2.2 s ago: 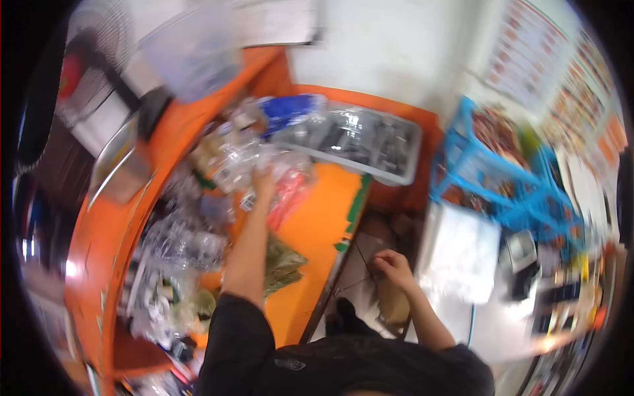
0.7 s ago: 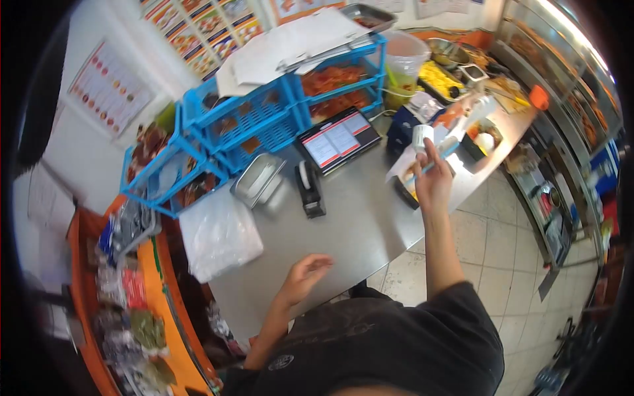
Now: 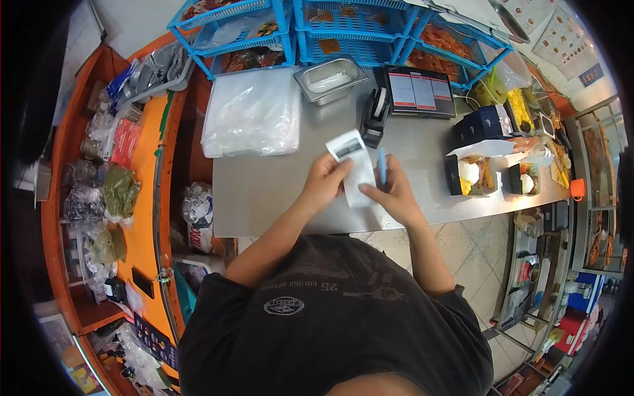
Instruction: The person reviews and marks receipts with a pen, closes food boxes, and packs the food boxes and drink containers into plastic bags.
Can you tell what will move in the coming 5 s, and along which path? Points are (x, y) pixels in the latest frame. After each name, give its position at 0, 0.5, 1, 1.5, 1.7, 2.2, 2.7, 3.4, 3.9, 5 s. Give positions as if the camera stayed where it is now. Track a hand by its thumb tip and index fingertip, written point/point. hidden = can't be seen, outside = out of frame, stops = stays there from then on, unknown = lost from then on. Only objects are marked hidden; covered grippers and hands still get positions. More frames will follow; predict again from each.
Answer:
white printed receipt: (354, 168) (327, 177) (329, 177) (329, 177) (329, 177) (329, 177) (329, 177) (329, 177) (329, 177) (316, 175)
blue pen: (382, 167) (375, 158) (379, 104) (364, 81) (340, 83) (391, 95) (447, 169) (360, 195) (385, 201) (341, 192)
black tape dispenser: (374, 117) (374, 117) (370, 97) (362, 74) (360, 80) stops
large takeaway box of chicken and rice: (474, 172) (474, 172) (474, 172) (474, 172) (474, 172) (474, 172) (471, 172) (366, 163) (388, 162) (388, 162)
left hand: (349, 161)/(354, 157) (324, 184)/(326, 170) (327, 185)/(325, 168) (327, 184)/(325, 169) (326, 185)/(324, 169) (327, 184)/(325, 168) (328, 186)/(326, 168) (322, 197)/(322, 167) (334, 196)/(340, 164) (316, 196)/(312, 166)
right hand: (365, 186)/(375, 170) (353, 166)/(376, 158) (357, 114)/(380, 109) (347, 86)/(368, 81) (327, 89)/(339, 83) (381, 95)/(387, 97) (450, 174)/(452, 172) (343, 182)/(330, 191) (372, 186)/(361, 185) (313, 182)/(320, 184)

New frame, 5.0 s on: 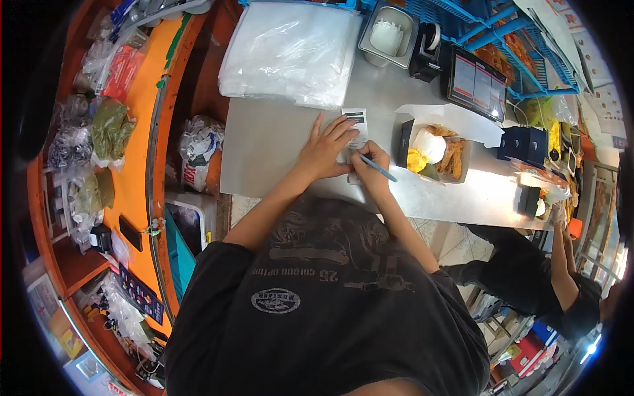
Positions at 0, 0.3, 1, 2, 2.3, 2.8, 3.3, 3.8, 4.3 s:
blue pen: (376, 166) (386, 172) (386, 171) (388, 141) (356, 158) stops
large takeaway box of chicken and rice: (436, 149) (436, 149) (436, 149) (436, 149) (436, 149) (418, 143) (418, 150) (416, 148) (418, 180)
left hand: (353, 168)/(357, 133) (358, 167)/(358, 130) (356, 170)/(356, 131) (361, 170)/(353, 123) (367, 163)/(370, 130) (386, 136)/(379, 138) (438, 106)/(443, 98) (428, 103)/(433, 104) (362, 108)/(331, 52)
right hand: (355, 152)/(361, 156) (368, 153)/(371, 154) (360, 154)/(365, 160) (368, 148)/(373, 155) (442, 143)/(446, 134) (478, 129)/(483, 113) (486, 131)/(488, 115) (478, 132)/(474, 128) (512, 146)/(540, 130)

